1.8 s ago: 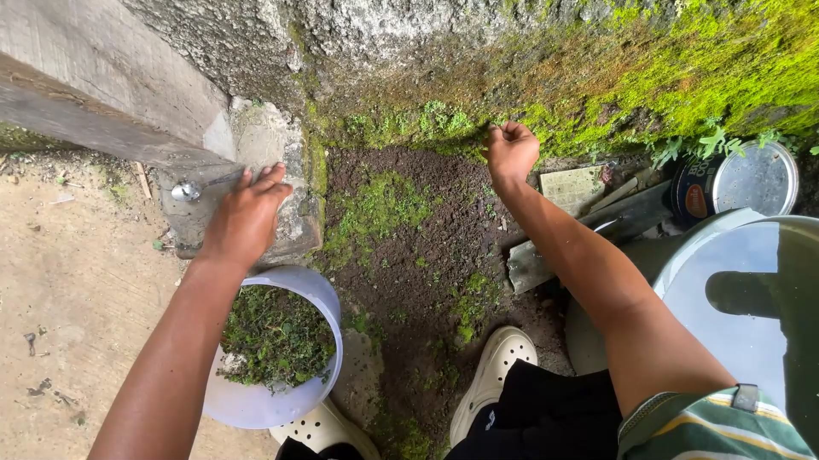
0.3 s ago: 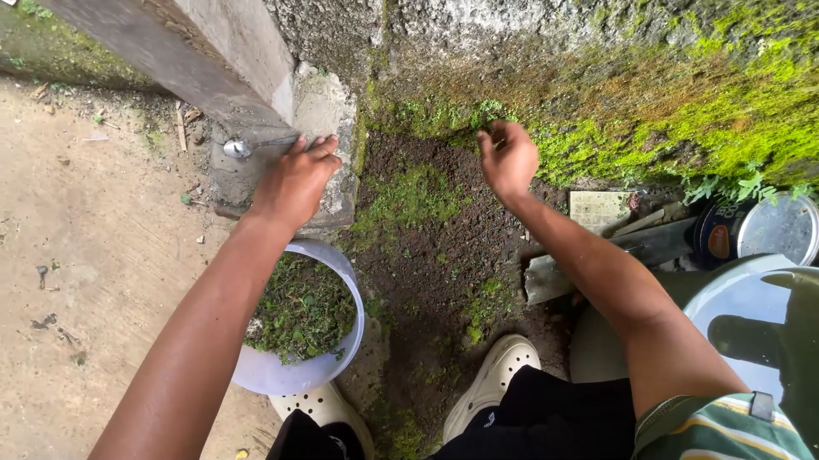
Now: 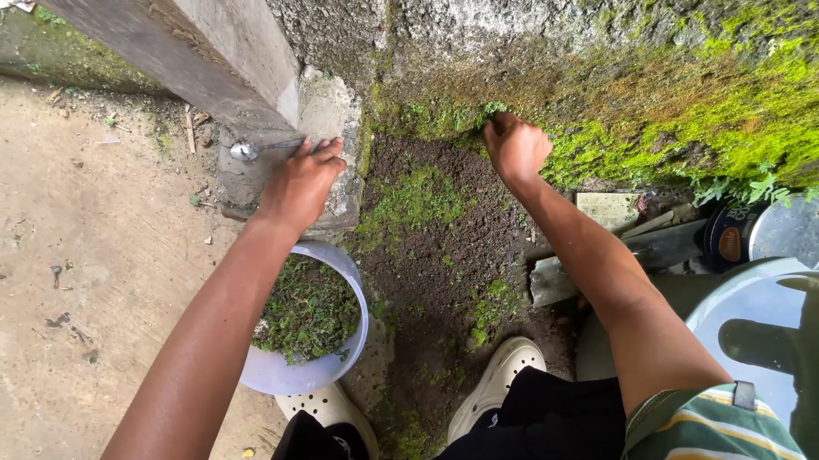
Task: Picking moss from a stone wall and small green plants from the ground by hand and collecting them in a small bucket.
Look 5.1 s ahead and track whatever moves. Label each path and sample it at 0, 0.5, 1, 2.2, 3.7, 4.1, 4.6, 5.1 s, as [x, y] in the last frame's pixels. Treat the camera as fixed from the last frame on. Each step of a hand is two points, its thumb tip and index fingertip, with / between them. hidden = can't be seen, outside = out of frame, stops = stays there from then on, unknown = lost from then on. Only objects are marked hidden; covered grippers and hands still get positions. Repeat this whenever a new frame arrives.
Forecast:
right hand: [486, 125]/[493, 124] [474, 129]/[479, 126] [485, 121]/[486, 121] [493, 128]/[490, 127] [458, 118]/[462, 116] [489, 123]/[487, 124] [453, 115]/[461, 110] [412, 151]/[408, 161]

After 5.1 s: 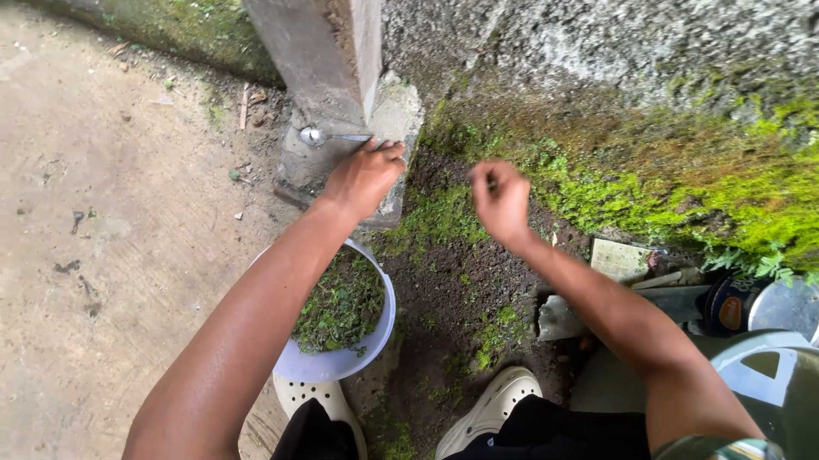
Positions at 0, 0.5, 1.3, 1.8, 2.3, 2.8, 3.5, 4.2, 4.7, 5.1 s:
right hand: [474, 171]/[468, 179] [484, 175]/[480, 175] [551, 146]/[545, 152] [545, 142]/[540, 150] [545, 155]/[538, 157] [537, 139]/[529, 149] [427, 251]/[416, 260] [523, 142]/[525, 149] [526, 144]/[524, 145] [515, 145]/[525, 147]

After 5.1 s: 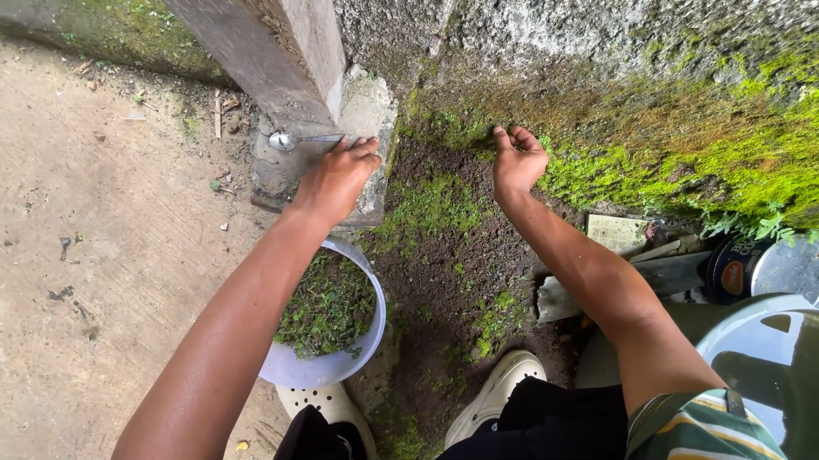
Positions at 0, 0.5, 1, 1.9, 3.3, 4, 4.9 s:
left hand: [353, 176]/[370, 172] [355, 174]/[372, 170] [354, 176]/[372, 170] [354, 179]/[374, 170] [358, 179]/[376, 170] [362, 207]/[388, 173] [355, 203]/[379, 169]
right hand: [493, 128]/[504, 129] [507, 123]/[504, 127] [505, 136]/[501, 138] [472, 134]/[473, 134] [413, 176]/[415, 184] [569, 171]/[566, 172] [551, 155]/[549, 157]

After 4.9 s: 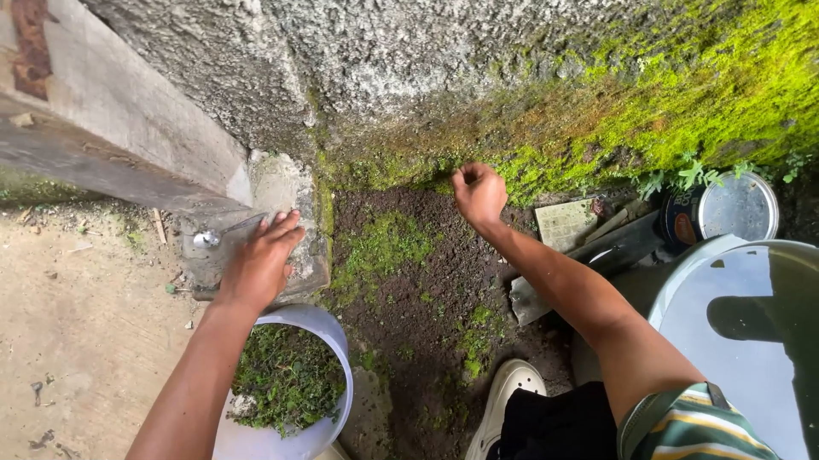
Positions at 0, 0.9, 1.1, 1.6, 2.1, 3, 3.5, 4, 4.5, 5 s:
left hand: [281, 272]/[295, 234] [280, 271]/[295, 235] [280, 273]/[296, 236] [279, 271]/[295, 237] [281, 270]/[295, 234] [283, 269]/[297, 233] [283, 271]/[298, 234] [290, 267]/[303, 228] [284, 266]/[296, 230] [308, 306]/[316, 301]
right hand: [455, 174]/[455, 176] [444, 174]/[446, 171] [436, 175]/[440, 165] [434, 174]/[434, 175] [420, 161]/[428, 163] [311, 357]/[291, 355] [431, 185]/[433, 187] [430, 174]/[429, 178] [350, 273]/[340, 276] [311, 366]/[315, 362]

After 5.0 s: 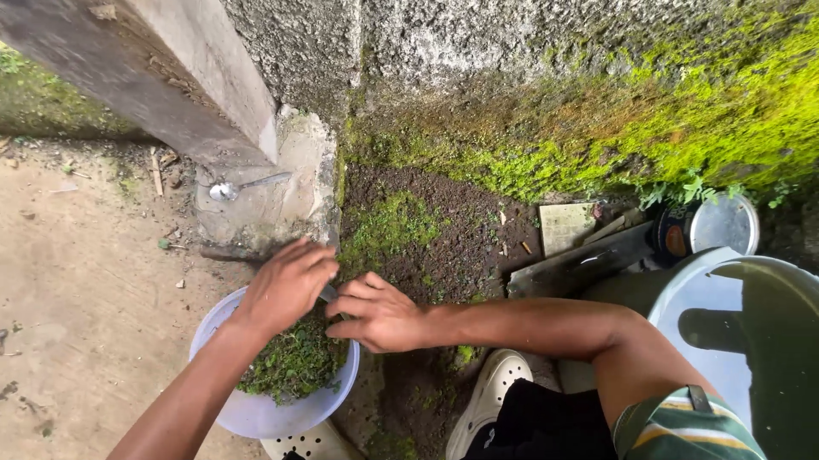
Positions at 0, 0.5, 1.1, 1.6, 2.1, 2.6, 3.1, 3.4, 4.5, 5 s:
small translucent plastic bucket: [275, 360] [273, 351] [339, 337] [401, 280] [382, 274] stops
bunch of leafy green fern sprigs: [665, 194] [665, 194] [665, 194] [665, 194] [665, 194] [677, 196] [646, 212] [625, 207] [613, 207] [596, 208]
left hand: [330, 276]/[336, 271] [322, 298]/[333, 300] [409, 287]/[415, 295] [467, 224]/[460, 235] [450, 217]/[454, 217] [457, 209]/[468, 214] stops
right hand: [333, 335]/[336, 332] [471, 286]/[468, 285] [529, 315]/[525, 311] [553, 255]/[555, 251] [660, 203]/[663, 218] [651, 194]/[671, 200] [634, 217]/[637, 218] [605, 213]/[612, 204] [605, 209]/[621, 217] [599, 191]/[602, 191]

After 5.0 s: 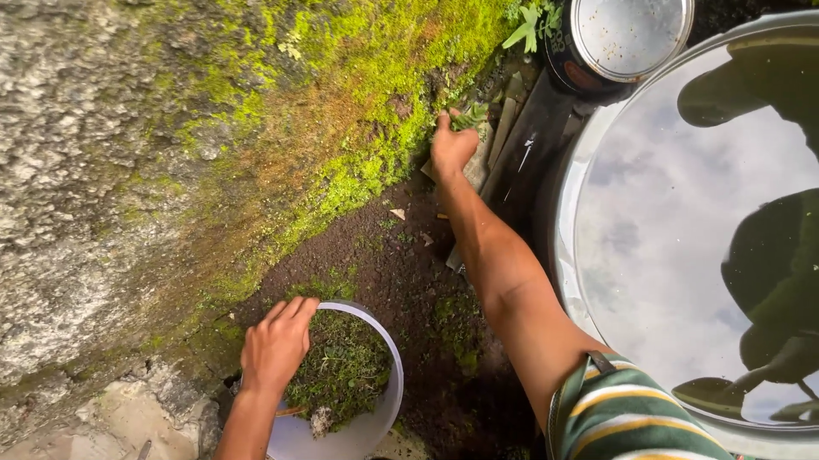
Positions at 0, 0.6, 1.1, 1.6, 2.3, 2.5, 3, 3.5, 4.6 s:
small translucent plastic bucket: [322, 385] [324, 384] [324, 381] [326, 380] [330, 371] [329, 375] [335, 366] [332, 371] [317, 394]
bunch of leafy green fern sprigs: [466, 120] [472, 136] [486, 134] [557, 53] [532, 55] [551, 57] [568, 34] [567, 36] [491, 93]
right hand: [443, 115]/[448, 109] [459, 128]/[438, 141] [450, 120]/[458, 131] [523, 40]/[515, 44] [500, 75]/[506, 81] [523, 55]/[516, 61] [529, 49]/[535, 41] [548, 34]/[532, 46] [452, 100]/[457, 111]

